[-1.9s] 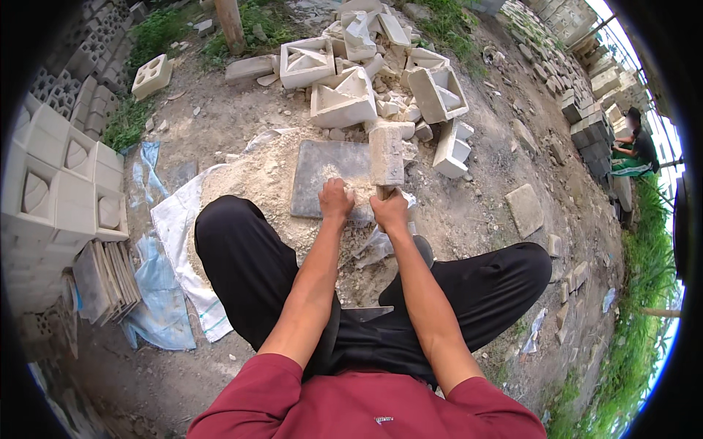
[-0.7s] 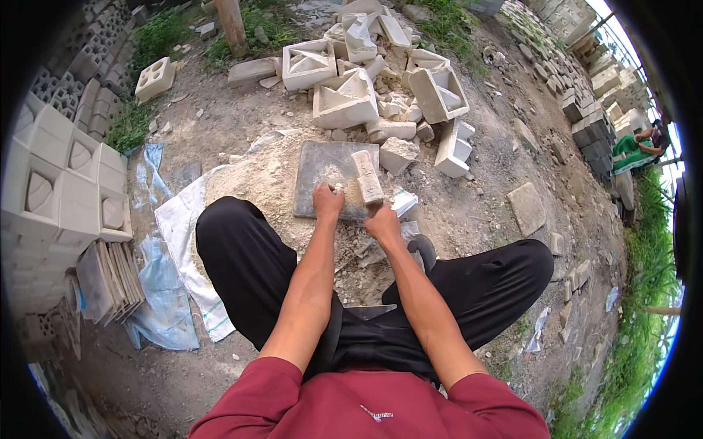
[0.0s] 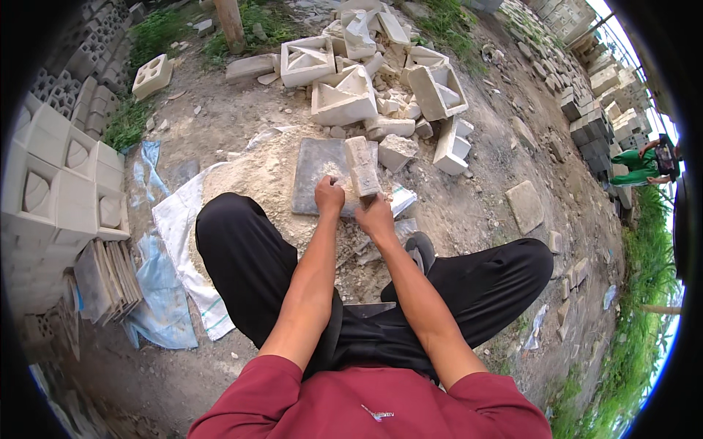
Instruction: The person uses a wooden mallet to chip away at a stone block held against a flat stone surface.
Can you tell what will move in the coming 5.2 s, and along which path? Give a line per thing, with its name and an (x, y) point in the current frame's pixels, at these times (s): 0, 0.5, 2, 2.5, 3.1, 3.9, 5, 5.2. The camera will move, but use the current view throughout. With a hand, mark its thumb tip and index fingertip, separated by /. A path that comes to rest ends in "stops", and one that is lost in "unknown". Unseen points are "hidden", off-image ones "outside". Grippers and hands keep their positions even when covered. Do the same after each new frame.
wooden mallet: (362, 171) (369, 166) (369, 183) (372, 180) (364, 173) (371, 171) (367, 173) (374, 155)
small crumbly stone fragment: (337, 182) (337, 187) (352, 192) (355, 193) (348, 195) (349, 190) hidden hidden
left hand: (337, 183)/(335, 178) (337, 190)/(334, 184) (350, 202)/(341, 184) (350, 211)/(342, 190) (350, 214)/(342, 191) (343, 203)/(345, 201) stops

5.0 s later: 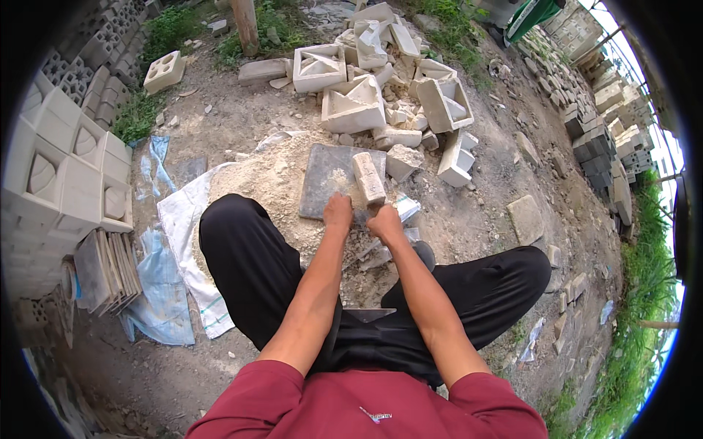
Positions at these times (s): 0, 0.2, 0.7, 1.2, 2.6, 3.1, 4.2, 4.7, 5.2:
wooden mallet: (369, 181) (377, 164) (388, 171) (370, 185) (369, 182) (367, 180) (359, 167) (365, 164) (376, 154)
left hand: (346, 204)/(346, 204) (342, 206)/(342, 205) (352, 194)/(352, 188) (348, 207)/(344, 191) (347, 197)/(341, 181) (334, 209)/(321, 190) unknown
right hand: (367, 217)/(379, 212) (367, 201)/(380, 204) (376, 205)/(386, 212) (367, 218)/(380, 213) (361, 214)/(372, 210) (366, 209)/(378, 204) (359, 202)/(369, 205) (364, 201)/(373, 203) (370, 193)/(379, 198)

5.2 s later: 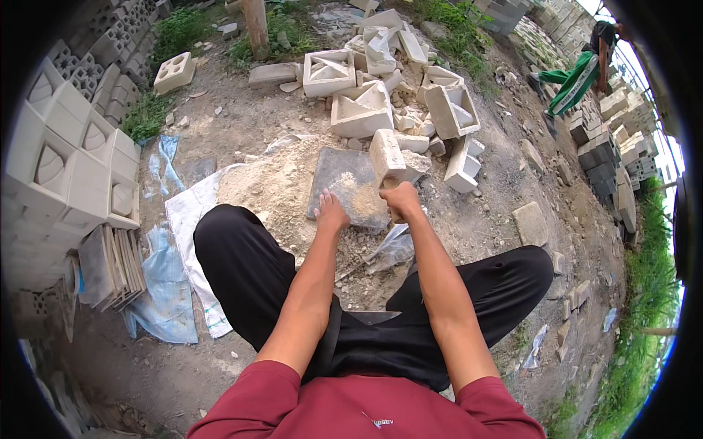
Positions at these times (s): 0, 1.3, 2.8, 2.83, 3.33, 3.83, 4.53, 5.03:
wooden mallet: (387, 158) (373, 194) (388, 167) (391, 164) (412, 183) (407, 195) (386, 170) (382, 178)
flat gray square slab: hidden (348, 187) (346, 187) (347, 188) (353, 187) (345, 188) (291, 134) (274, 145)
right hand: (380, 196)/(389, 201) (374, 234)/(384, 232) (381, 208)/(391, 207) (382, 206)/(393, 204) (397, 221)/(400, 229) (389, 224)/(391, 229) (357, 199)/(359, 197) (360, 209)/(363, 209)

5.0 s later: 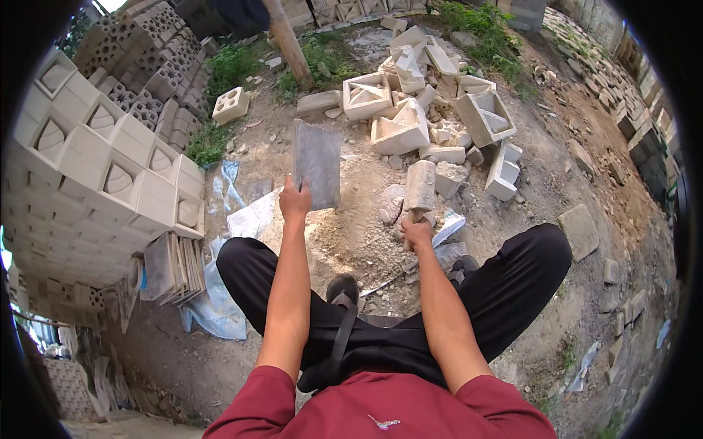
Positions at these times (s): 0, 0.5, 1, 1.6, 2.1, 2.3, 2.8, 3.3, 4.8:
wooden mallet: (420, 190) (451, 192) (488, 203) (401, 197) (396, 202) stops
flat gray square slab: (316, 165) (325, 152) (382, 202) (399, 202) (394, 204) stops
left hand: (306, 178)/(292, 178) (305, 164)/(301, 171) (357, 202)/(345, 204) (372, 208)/(366, 200) (380, 166)/(384, 166) (378, 148)/(381, 146) (306, 107)/(294, 96) (346, 151)/(342, 141) (340, 102)/(332, 108)
right hand: (403, 222)/(407, 222) (427, 215)/(430, 216) (459, 219)/(458, 222) (406, 223)/(421, 214) (457, 118)/(469, 111) (458, 70)/(470, 65) (447, 86)/(454, 78) (456, 182)/(460, 170) (398, 130)/(397, 124)

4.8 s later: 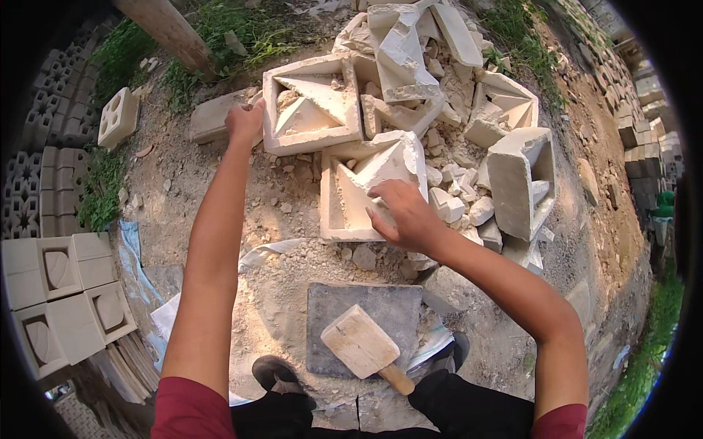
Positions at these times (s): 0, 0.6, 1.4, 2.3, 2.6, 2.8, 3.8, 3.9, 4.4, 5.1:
wooden mallet: (364, 346) (364, 346) (365, 333) (412, 342) (401, 326) (407, 318) (403, 331) (401, 330) (395, 325) (383, 323)
pale stone block chunk: hidden (234, 112) (315, 328) (343, 344) (343, 344) (335, 341) (351, 332) stops
left hand: (262, 103)/(249, 111) (213, 115)/(213, 117) (291, 335)/(288, 329) (335, 355)/(344, 355) (337, 355)/(346, 352) (324, 354)/(326, 337) (334, 338)/(327, 315) (335, 339)/(328, 315) (335, 341)/(324, 318) (334, 339)/(323, 318)
right hand: (375, 214)/(375, 196) (394, 198)/(396, 173) (379, 370)/(397, 339) (431, 385)/(436, 375) (422, 370)/(422, 363) (422, 360)/(423, 354) (417, 361)/(421, 339) (417, 361)/(421, 339) (410, 355)/(418, 333) (404, 356)/(412, 334)

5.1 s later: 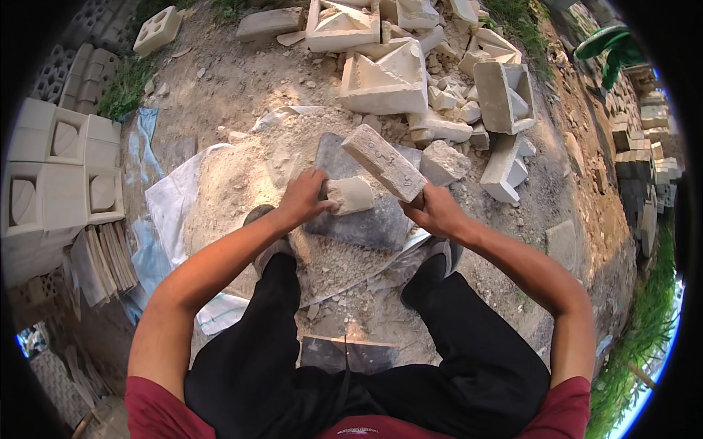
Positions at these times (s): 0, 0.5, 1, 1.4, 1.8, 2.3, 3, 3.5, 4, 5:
wooden mallet: (387, 167) (378, 169) (382, 176) (388, 178) (393, 165) (374, 166) (378, 179) (390, 159) (386, 177) (376, 165)
pale stone block chunk: (350, 195) (350, 196) (352, 196) (351, 196) (351, 194) (341, 196) (333, 196) (338, 192) (349, 194) (346, 195)
left hand: (334, 206)/(326, 180) (334, 205)/(327, 178) (334, 205)/(327, 177) (333, 206)/(327, 176) (333, 205)/(324, 177) (330, 209)/(315, 184) (329, 215)/(307, 194) (326, 209)/(321, 182) (332, 206)/(335, 181) (331, 207)/(333, 181)

